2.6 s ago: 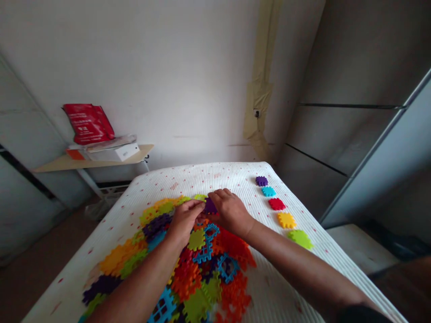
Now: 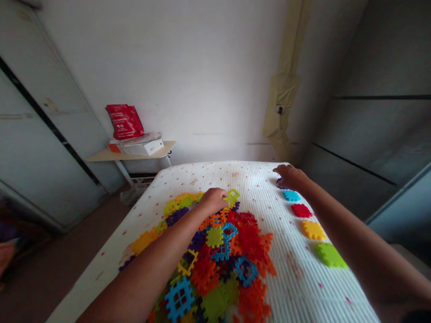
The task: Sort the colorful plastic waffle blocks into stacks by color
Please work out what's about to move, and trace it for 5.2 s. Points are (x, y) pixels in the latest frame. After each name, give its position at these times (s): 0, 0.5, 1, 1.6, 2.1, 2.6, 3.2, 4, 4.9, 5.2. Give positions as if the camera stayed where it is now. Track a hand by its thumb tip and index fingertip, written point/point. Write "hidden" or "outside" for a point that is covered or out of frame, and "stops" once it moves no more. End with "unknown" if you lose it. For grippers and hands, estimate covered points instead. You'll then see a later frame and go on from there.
solid green waffle block: (230, 201) (229, 202) (243, 214) (325, 245) (331, 251) stops
left hand: (227, 204)/(229, 199) (231, 200)/(226, 204) (241, 214)/(239, 217) (216, 251)/(217, 242) (208, 264)/(208, 255) (204, 263)/(205, 253) (206, 265)/(206, 256) (306, 277)/(311, 281) (315, 264)/(316, 259) (311, 269)/(311, 263)
right hand: (279, 183)/(272, 171) (293, 197)/(286, 186) (247, 229)/(246, 205) (330, 257)/(307, 234) (346, 267)/(320, 240) (342, 268)/(320, 238) (340, 268)/(320, 240) (363, 266)/(340, 254) (354, 262)/(334, 251) (354, 263)/(330, 248)

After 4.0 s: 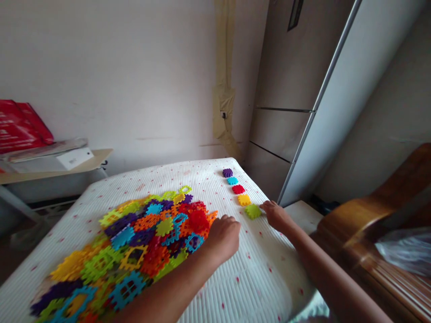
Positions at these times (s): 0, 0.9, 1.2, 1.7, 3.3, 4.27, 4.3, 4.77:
solid green waffle block: hidden hidden (127, 209) (127, 209) (127, 209) (143, 203) stops
left hand: (234, 230)/(239, 232) (243, 221)/(245, 219) (238, 224)/(240, 221) (62, 245)/(76, 241) (116, 214)/(121, 214) unknown
right hand: (269, 213)/(259, 212) (265, 213)/(257, 211) (267, 214)/(256, 210) (263, 207)/(257, 194) (210, 218)/(209, 219) stops

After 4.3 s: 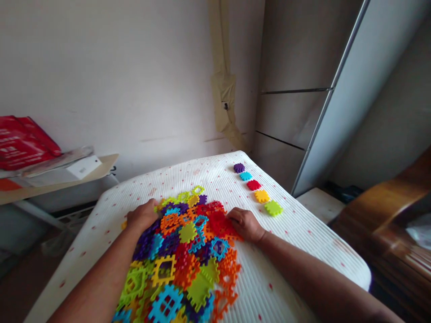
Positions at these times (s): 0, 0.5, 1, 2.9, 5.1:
solid green waffle block: (158, 207) (160, 207) (184, 229) (275, 208) hidden
solid green waffle block: (188, 232) (188, 232) (188, 232) (188, 232) (274, 206)
left hand: (162, 213)/(159, 207) (155, 209)/(153, 193) (171, 229)/(172, 203) (86, 301)/(82, 285) unknown
right hand: (233, 220)/(228, 223) (231, 219)/(227, 221) (194, 243)/(182, 220) (282, 216)/(267, 199) (284, 209)/(269, 198)

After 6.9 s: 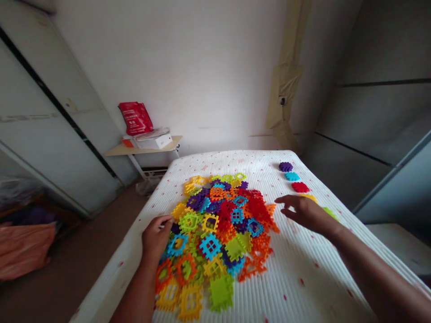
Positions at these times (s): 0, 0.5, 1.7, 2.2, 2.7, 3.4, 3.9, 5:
solid blue waffle block: (205, 205) (205, 206) (214, 198) (231, 203) (287, 170) (290, 173) stops
left hand: (172, 219)/(172, 217) (197, 210)/(210, 199) (212, 194)/(215, 185) (229, 195)/(223, 177) (211, 182)/(204, 172) (201, 183)/(195, 178) (200, 184)/(195, 179) (200, 195)/(204, 190)
right hand: (286, 208)/(277, 202) (268, 205)/(264, 205) (268, 202)/(264, 201) (231, 212)/(226, 195) (286, 178)/(282, 167) (293, 180)/(288, 170) (294, 182)/(288, 172) (269, 204)/(265, 203)

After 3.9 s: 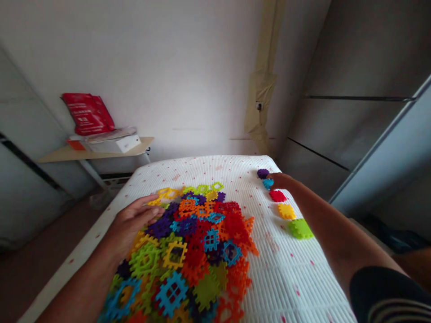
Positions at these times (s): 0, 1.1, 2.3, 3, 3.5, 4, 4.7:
purple window waffle block: hidden hidden (175, 204) (215, 218) (220, 207) (248, 175) (248, 175)
left hand: (160, 207)/(158, 197) (165, 216)/(171, 208) (172, 200)/(172, 199) (203, 213)/(211, 217) (203, 211)/(212, 207) (162, 218)/(166, 213) (158, 221)/(161, 217)
right hand: (271, 190)/(265, 179) (247, 221)/(243, 219) (245, 220)/(243, 224) (221, 224)/(215, 207) (227, 214)/(217, 198) (250, 180)/(247, 172) (251, 179)/(246, 172)

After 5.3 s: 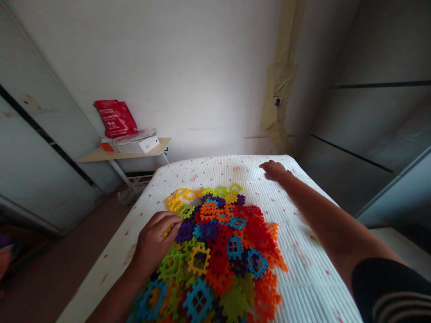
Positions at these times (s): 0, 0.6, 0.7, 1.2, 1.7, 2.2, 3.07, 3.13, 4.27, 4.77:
solid purple waffle block: (240, 200) (240, 200) (240, 200) (240, 200) (240, 200) (241, 200) (244, 201) (244, 202) (288, 170) (283, 173)
left hand: (179, 224)/(182, 222) (138, 242)/(140, 237) (141, 242)/(143, 236) (145, 245)/(149, 239) (201, 213)/(205, 211) (243, 204)/(244, 205) (238, 205)/(234, 203) (239, 206)/(235, 205) unknown
right hand: (267, 175)/(259, 169) (262, 211)/(255, 209) (264, 214)/(257, 212) (261, 217)/(257, 215) (271, 206)/(265, 207) (272, 205)/(266, 207) (257, 211)/(256, 199) (252, 214)/(252, 197) (286, 169)/(286, 167) (289, 179)/(282, 171)

